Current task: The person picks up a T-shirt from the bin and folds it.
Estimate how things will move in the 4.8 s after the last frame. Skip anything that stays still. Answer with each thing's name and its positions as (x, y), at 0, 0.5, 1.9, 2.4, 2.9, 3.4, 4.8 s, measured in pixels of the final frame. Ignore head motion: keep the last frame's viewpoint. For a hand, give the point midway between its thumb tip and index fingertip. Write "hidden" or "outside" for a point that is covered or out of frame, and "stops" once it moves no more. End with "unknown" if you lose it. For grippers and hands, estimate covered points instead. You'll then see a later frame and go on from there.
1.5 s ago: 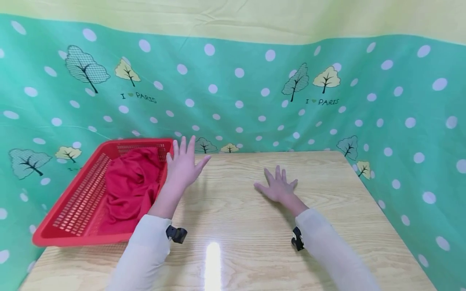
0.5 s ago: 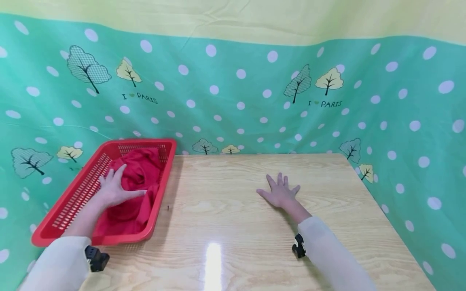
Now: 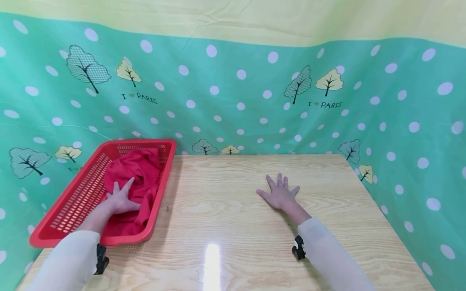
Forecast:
red T-shirt: (135, 186) (133, 192) (136, 159) (152, 117) (195, 131) (221, 162) (248, 189)
left hand: (131, 193) (129, 198) (115, 137) (125, 94) (174, 108) (202, 142) (233, 176)

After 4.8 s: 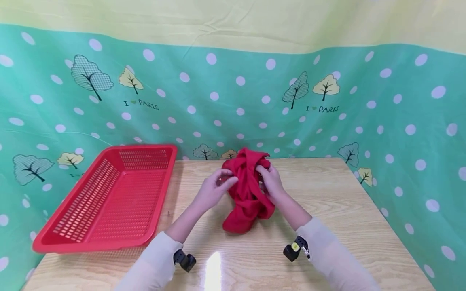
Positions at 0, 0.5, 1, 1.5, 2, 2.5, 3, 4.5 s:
red T-shirt: (248, 191) (238, 204) (238, 209) (225, 197) (232, 192) (242, 196) (256, 215) (253, 206)
left hand: (234, 179) (225, 166) (232, 180) (198, 162) (182, 161) (184, 172) (199, 178) (191, 165)
right hand: (253, 167) (239, 179) (238, 184) (246, 197) (273, 176) (292, 163) (297, 177) (308, 156)

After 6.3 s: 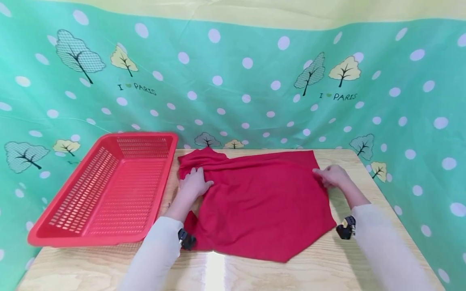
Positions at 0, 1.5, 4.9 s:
red T-shirt: (256, 204) (270, 199) (270, 218)
left hand: (203, 175) (197, 193) (196, 225)
right hand: (316, 177) (351, 202) unknown

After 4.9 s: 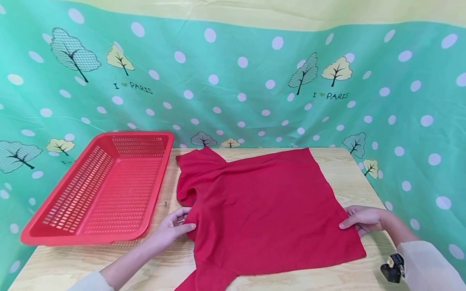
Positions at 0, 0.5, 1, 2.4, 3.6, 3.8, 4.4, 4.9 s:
red T-shirt: (266, 214) (263, 217) (264, 216) (260, 219) (257, 224) stops
left hand: (192, 222) (171, 231) (175, 230) (203, 279) (209, 173) (201, 163) (186, 163) (191, 169)

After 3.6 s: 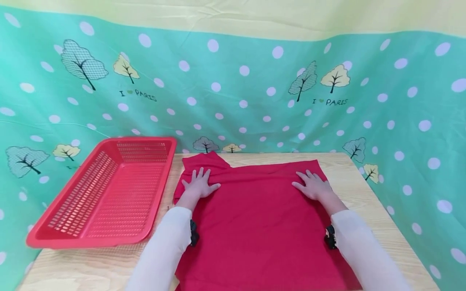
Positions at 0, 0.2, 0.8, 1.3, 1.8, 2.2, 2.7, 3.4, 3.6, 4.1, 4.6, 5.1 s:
red T-shirt: (258, 228) (259, 230) (258, 230) (260, 229) (261, 228) (262, 225) (263, 224) (264, 230) (265, 234) (267, 237) (267, 237) (263, 228)
left hand: (211, 178) (204, 168) (189, 168) (193, 174) (206, 155) (202, 150) (200, 143) (197, 161) (199, 183) (199, 248) (210, 249) unknown
right hand: (295, 179) (301, 174) (309, 174) (315, 173) (316, 172) (318, 165) (323, 162) (330, 178) (333, 188) (338, 215) (322, 210) (319, 202)

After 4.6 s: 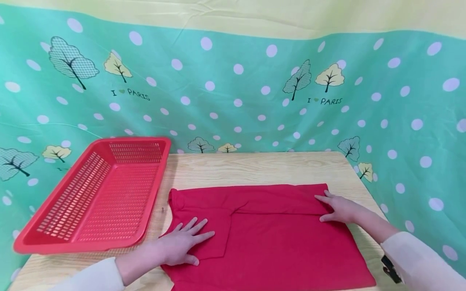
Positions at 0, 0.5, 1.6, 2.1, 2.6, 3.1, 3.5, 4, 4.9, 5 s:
red T-shirt: (262, 238) (259, 228) (256, 218) (256, 218) (255, 218) (254, 218) (251, 214) (251, 201) (254, 197) (254, 196)
right hand: (318, 210) (315, 201) (312, 202) (332, 246) (343, 256) (339, 242) (335, 227) (331, 201) (313, 188) (314, 189)

